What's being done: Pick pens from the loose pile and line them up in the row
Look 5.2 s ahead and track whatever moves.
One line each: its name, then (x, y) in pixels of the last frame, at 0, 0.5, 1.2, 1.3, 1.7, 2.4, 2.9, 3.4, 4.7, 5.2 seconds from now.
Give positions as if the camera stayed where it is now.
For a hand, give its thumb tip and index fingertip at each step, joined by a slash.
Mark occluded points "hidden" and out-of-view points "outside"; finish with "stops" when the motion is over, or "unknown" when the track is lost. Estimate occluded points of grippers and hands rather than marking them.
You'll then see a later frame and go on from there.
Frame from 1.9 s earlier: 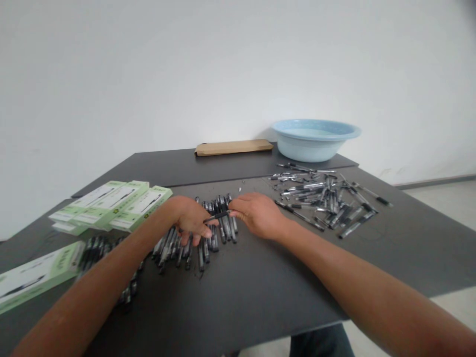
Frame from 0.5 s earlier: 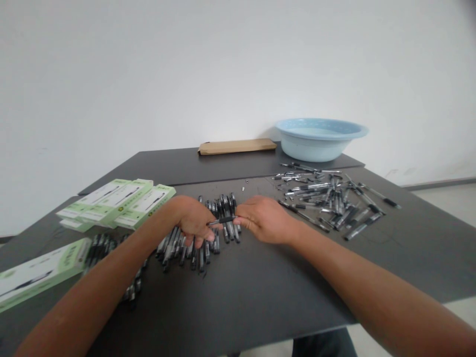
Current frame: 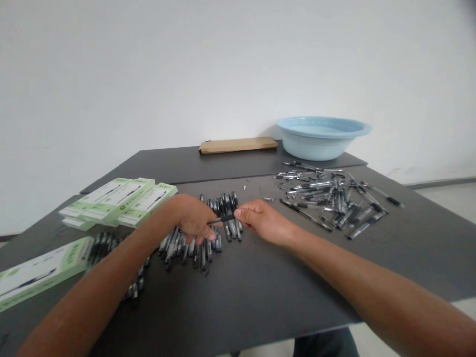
left hand: (215, 239)/(213, 244) (216, 237)/(216, 243) (215, 245)/(216, 249) (214, 244)/(213, 250) (212, 243)/(209, 250) (215, 239)/(216, 246) (211, 241)/(212, 249) (214, 237)/(212, 244) (216, 239)/(215, 245) (218, 243)/(223, 242)
right hand: (234, 212)/(250, 225) (238, 218)/(242, 217) (240, 224)/(252, 228) (240, 224)/(253, 230) (236, 214)/(251, 228) (241, 219)/(244, 217) (240, 223)/(251, 230) (237, 209)/(247, 229) (236, 209)/(247, 228) (238, 216)/(249, 228)

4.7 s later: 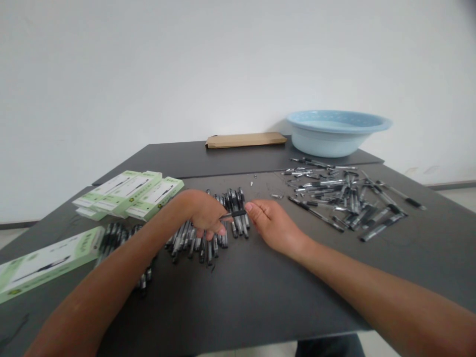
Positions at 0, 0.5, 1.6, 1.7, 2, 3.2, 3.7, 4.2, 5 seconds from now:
clear pen with black grip: (229, 215) (229, 217) (230, 215) (230, 214) (228, 214) (230, 220) (225, 208) (223, 208) (228, 212)
left hand: (223, 234)/(221, 240) (225, 238)/(230, 237) (223, 234)/(220, 239) (224, 232)/(218, 238) (220, 231)/(218, 240) (219, 238)/(217, 245) (222, 228)/(218, 232) (221, 226)/(214, 228) (225, 228)/(226, 223)
right hand: (245, 205)/(256, 224) (247, 212)/(258, 224) (246, 204)/(255, 223) (246, 203)/(253, 221) (248, 208)/(258, 222) (249, 220)/(258, 226) (256, 199)/(259, 199) (311, 157)/(311, 160) (300, 179)/(295, 178)

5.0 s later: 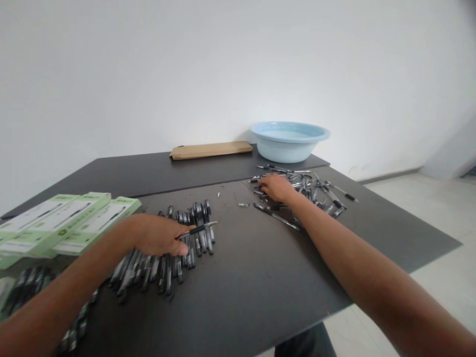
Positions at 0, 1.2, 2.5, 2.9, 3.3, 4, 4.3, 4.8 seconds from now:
clear pen with black grip: (190, 232) (191, 234) (192, 238) (190, 237) (191, 238) (197, 246) (219, 223) (209, 224)
pen cap with black clip: hidden (225, 219) (216, 227) (214, 228) (212, 231) (213, 242) (228, 215) (205, 209)
left hand: (184, 251)/(189, 244) (185, 255)/(183, 261) (187, 258)/(188, 258) unknown
right hand: (264, 187)/(260, 186) (230, 221)/(224, 220) (214, 233)/(212, 234) (211, 234)/(209, 234) (210, 237)/(207, 238) (208, 248)/(210, 246) (229, 219)/(223, 217) (217, 219)/(212, 206)

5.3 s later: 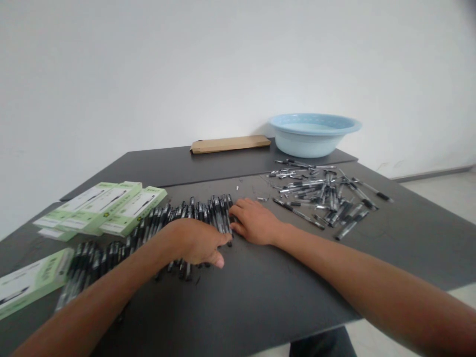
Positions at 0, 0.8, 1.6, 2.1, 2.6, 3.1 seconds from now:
left hand: (219, 265)/(229, 241) (215, 253)/(223, 227) (213, 251)/(223, 228) (212, 253)/(223, 231) (211, 253)/(223, 234) (210, 254)/(223, 239)
right hand: (231, 227)/(231, 219) (234, 223)/(231, 213) (297, 190)/(293, 189) (293, 187)/(291, 185) (287, 178)/(286, 178) (283, 167)/(285, 173)

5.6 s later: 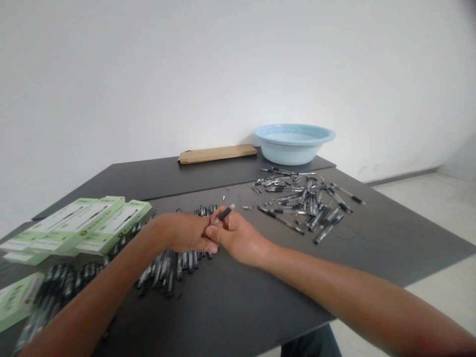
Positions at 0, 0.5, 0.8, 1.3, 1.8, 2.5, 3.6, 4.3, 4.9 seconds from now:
empty clear pen barrel with black grip: (219, 218) (208, 224) (201, 227) (199, 230) (202, 235) (201, 236) (201, 233) (200, 228) (201, 229)
thin black ink refill: hidden hidden hidden hidden hidden (276, 190) (266, 178) (244, 196) (238, 203)
left hand: (214, 250)/(219, 241) (207, 243)/(214, 224) (201, 242)/(207, 212) (197, 247)/(208, 217) (199, 253)/(210, 224) (197, 253)/(199, 243) (194, 252)/(191, 258) (194, 248)/(204, 238) (196, 249)/(204, 242)
right hand: (202, 234)/(211, 227) (207, 239)/(202, 227) (271, 191)/(272, 192) (286, 197)/(285, 193) (283, 194)/(281, 195) (270, 181)/(267, 174) (265, 179)/(264, 175) (241, 198)/(239, 198) (235, 208)/(232, 208)

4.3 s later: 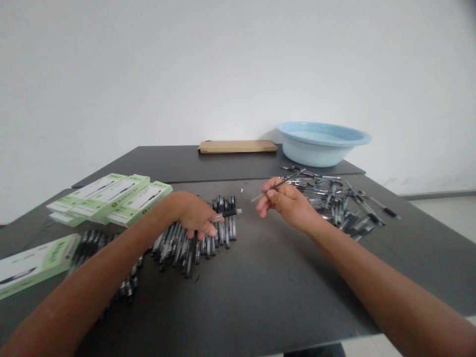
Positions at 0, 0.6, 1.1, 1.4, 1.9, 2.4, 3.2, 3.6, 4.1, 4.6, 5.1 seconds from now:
thin black ink refill: (271, 189) (267, 195) (267, 195) (268, 194) (268, 196) (267, 196) (268, 198) (269, 203) (269, 208) (265, 208) (259, 202)
left hand: (214, 233)/(222, 226) (217, 235)/(221, 230) (217, 234)/(223, 224) (216, 234)/(222, 223) (216, 233)/(217, 233) (215, 234)/(213, 238) (215, 235)/(216, 237) (214, 236)/(210, 242) (213, 235)/(208, 241) (214, 235)/(209, 240) (213, 231)/(212, 232)
right hand: (269, 190)/(266, 191) (264, 199)/(260, 199) (262, 201)/(257, 201) (262, 200)/(258, 199) (262, 201)/(258, 200) (263, 201)/(258, 200) (262, 203)/(255, 203) (254, 212)/(258, 208) (254, 216)/(251, 211) (254, 217)/(246, 210) (253, 217)/(245, 205)

